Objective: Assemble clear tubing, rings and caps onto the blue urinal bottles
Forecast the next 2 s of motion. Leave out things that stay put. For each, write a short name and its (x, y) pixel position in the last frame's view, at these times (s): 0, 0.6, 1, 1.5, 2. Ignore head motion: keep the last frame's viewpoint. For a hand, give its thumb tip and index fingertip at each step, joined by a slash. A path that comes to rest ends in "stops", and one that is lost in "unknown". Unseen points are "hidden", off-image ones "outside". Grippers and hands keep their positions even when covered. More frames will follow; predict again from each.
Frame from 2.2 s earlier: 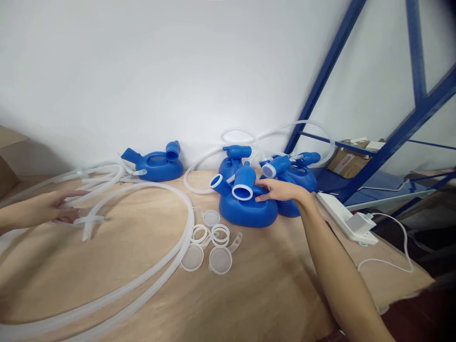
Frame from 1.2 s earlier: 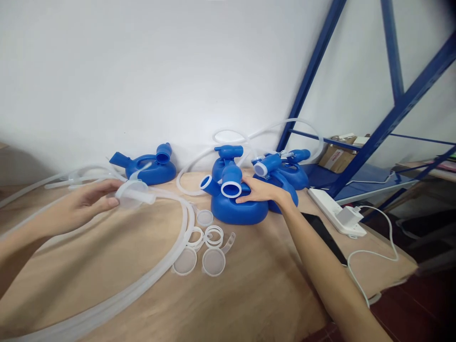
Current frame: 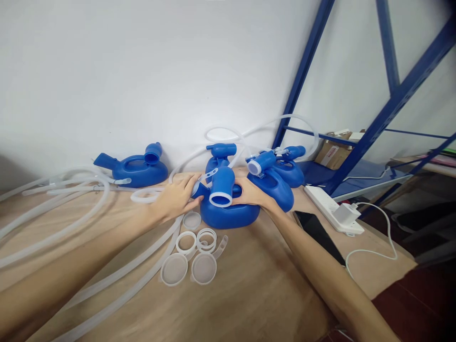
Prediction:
blue receiver cup with handle: (223, 186) (226, 184) (241, 182) stops
left hand: (202, 195)/(200, 174) (204, 193)/(204, 176) (204, 191)/(209, 175) (212, 189)/(209, 190) (211, 189)/(208, 188)
right hand: (222, 202)/(220, 188) (224, 200)/(219, 183) (233, 198)/(235, 184) stops

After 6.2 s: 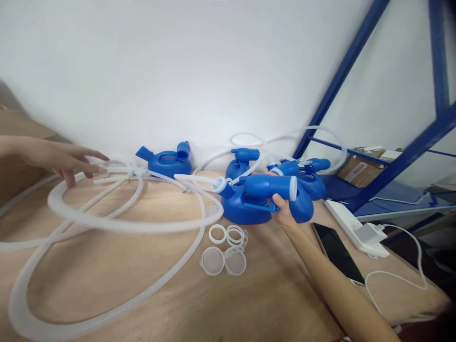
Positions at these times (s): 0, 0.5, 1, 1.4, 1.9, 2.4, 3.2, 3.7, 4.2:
blue receiver cup with handle: (269, 187) (230, 160) (230, 169) (234, 166) (237, 174) (232, 184) (232, 188) (239, 170) (231, 174)
clear corrugated tubing with connector cap: (142, 227) (199, 241) (198, 243) (198, 245) (193, 243) (192, 240) (195, 244) stops
left hand: (104, 167)/(107, 159) (184, 195)/(186, 187) (181, 194)/(175, 200) (184, 180)/(182, 188) (181, 186)/(186, 181) (181, 194)/(188, 194) (191, 190)/(193, 189) (188, 178)/(200, 180) (189, 176)/(190, 197)
right hand: (270, 190)/(258, 175) (234, 162)/(241, 146) (237, 163)/(243, 149) (245, 163)/(252, 144) (247, 176)/(260, 153) (237, 200)/(251, 169) (233, 210)/(247, 178) (245, 181)/(263, 156) (236, 186)/(256, 160)

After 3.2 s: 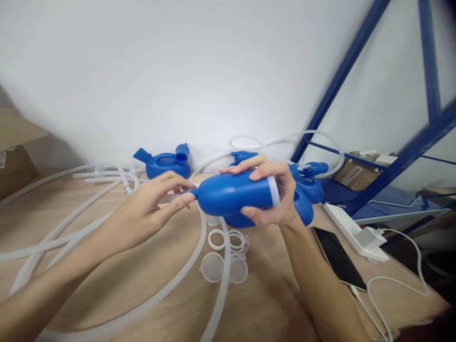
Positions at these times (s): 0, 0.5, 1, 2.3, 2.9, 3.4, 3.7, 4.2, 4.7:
blue urinal bottle: (241, 219) (241, 219) (241, 219) (241, 219) (241, 219) (258, 207) (272, 204) (278, 190) (261, 212)
blue receiver cup with handle: (237, 193) (243, 174) (236, 178) (248, 187) (226, 177) (243, 154) (265, 152) (272, 141) (260, 182)
clear corrugated tubing with connector cap: (197, 252) (198, 248) (199, 249) (202, 249) (198, 254) (233, 277) (263, 286) (220, 270) (241, 284)
left hand: (193, 195)/(195, 193) (190, 181)/(201, 183) (191, 180)/(191, 201) (199, 188)/(179, 218) (193, 188)/(191, 191) (230, 166)/(216, 178) (254, 163)/(238, 172) (278, 175)/(273, 201) (212, 249)/(223, 237)
right hand: (237, 216)/(253, 183) (250, 185)/(268, 160) (241, 191)/(261, 164) (248, 216)/(270, 186) (248, 198)/(247, 146) (256, 194)/(254, 187) (261, 184)/(268, 174) (277, 165)/(274, 156) (269, 196)/(261, 190)

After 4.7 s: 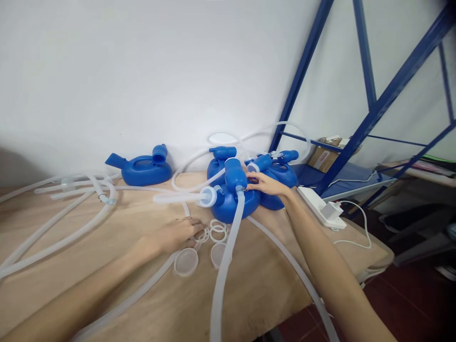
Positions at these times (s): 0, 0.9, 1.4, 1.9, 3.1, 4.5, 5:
blue urinal bottle: (235, 202) (226, 201) stops
blue receiver cup with handle: (235, 175) (222, 175) (228, 166) (233, 158) (182, 178) (155, 181) (154, 194)
clear corrugated tubing with connector cap: (223, 271) (283, 265) (266, 265) (250, 257) (231, 256) (220, 255) (215, 261)
clear cap with strap: (186, 261) (186, 261) (186, 261) hidden (131, 167) (114, 168) (120, 173)
small clear round lid: (195, 213) (195, 213) (199, 203) hidden hidden hidden hidden
left hand: (196, 244)/(207, 231) (204, 213)/(204, 210) (196, 290)/(215, 246) unknown
right hand: (243, 187)/(237, 182) (222, 185)/(215, 163) (221, 162)/(227, 155) (227, 155)/(234, 146) (186, 193)/(167, 159) (169, 185)/(177, 166) (143, 216)/(140, 168)

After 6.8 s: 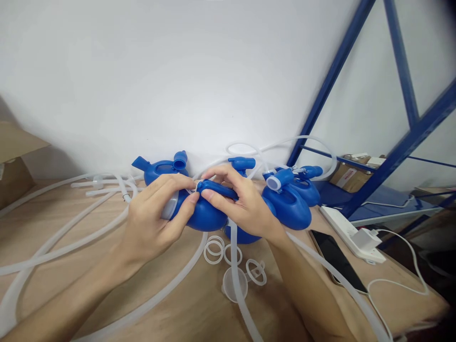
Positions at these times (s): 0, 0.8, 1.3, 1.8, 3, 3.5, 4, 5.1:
blue urinal bottle: (246, 234) (246, 234) (246, 234) (250, 219) (217, 213) (308, 152) (329, 158) (322, 178)
blue receiver cup with handle: hidden hidden hidden (174, 180) (217, 163) (378, 114) (404, 125) (362, 143)
clear corrugated tubing with connector cap: (236, 280) (215, 289) (219, 289) (229, 275) (235, 264) (388, 242) (350, 251) (285, 242)
clear cap with strap: (170, 206) (166, 216) (176, 202) (143, 174) hidden hidden hidden hidden
blue urinal bottle with cup: (241, 166) (241, 166) (241, 166) (241, 166) (241, 166) (241, 166) (241, 166) (230, 182)
white plastic ring: (256, 272) (256, 272) (256, 272) (256, 272) (256, 272) (256, 272) (244, 271) (238, 237)
left hand: (192, 194)/(199, 190) (189, 200)/(192, 206) (199, 202)/(208, 181) (166, 160)/(166, 167) unknown
right hand: (204, 192)/(200, 179) (198, 201)/(200, 193) (206, 192)/(200, 179) (258, 209)/(249, 199) (223, 187)/(224, 171) (346, 141)/(348, 146) (363, 147)/(370, 153) (346, 161)/(354, 159)

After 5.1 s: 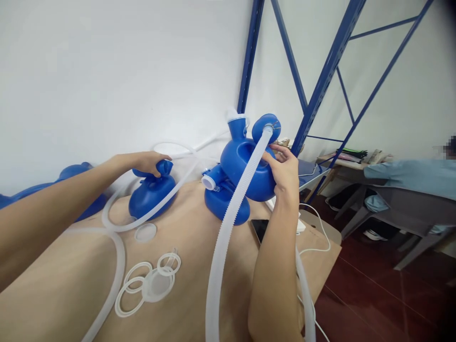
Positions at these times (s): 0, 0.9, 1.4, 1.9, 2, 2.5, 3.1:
blue urinal bottle: (248, 169) (201, 220) (194, 224) (179, 196) (178, 194) (179, 212) (179, 212)
blue receiver cup with handle: (266, 129) (136, 158) (154, 190) (168, 168) (168, 168) (125, 202) (125, 202)
clear corrugated tubing with connector cap: (219, 252) (113, 299) (189, 329) (213, 312) (215, 303) outside outside
blue urinal bottle with cup: (152, 195) (123, 203) (125, 204) (125, 202) (125, 202) (91, 173) (9, 306)
left hand: (160, 175)/(171, 160) (140, 177)/(140, 162) (138, 177)/(140, 160) (136, 178)/(136, 160) (135, 179)/(134, 162) (87, 138)/(64, 117) (2, 229)/outside
right hand: (259, 149)/(267, 145) (191, 189)/(188, 169) (184, 206)/(187, 193) (184, 183)/(182, 178) (183, 182)/(182, 176) (109, 264)/(124, 220) (164, 249)/(166, 236)

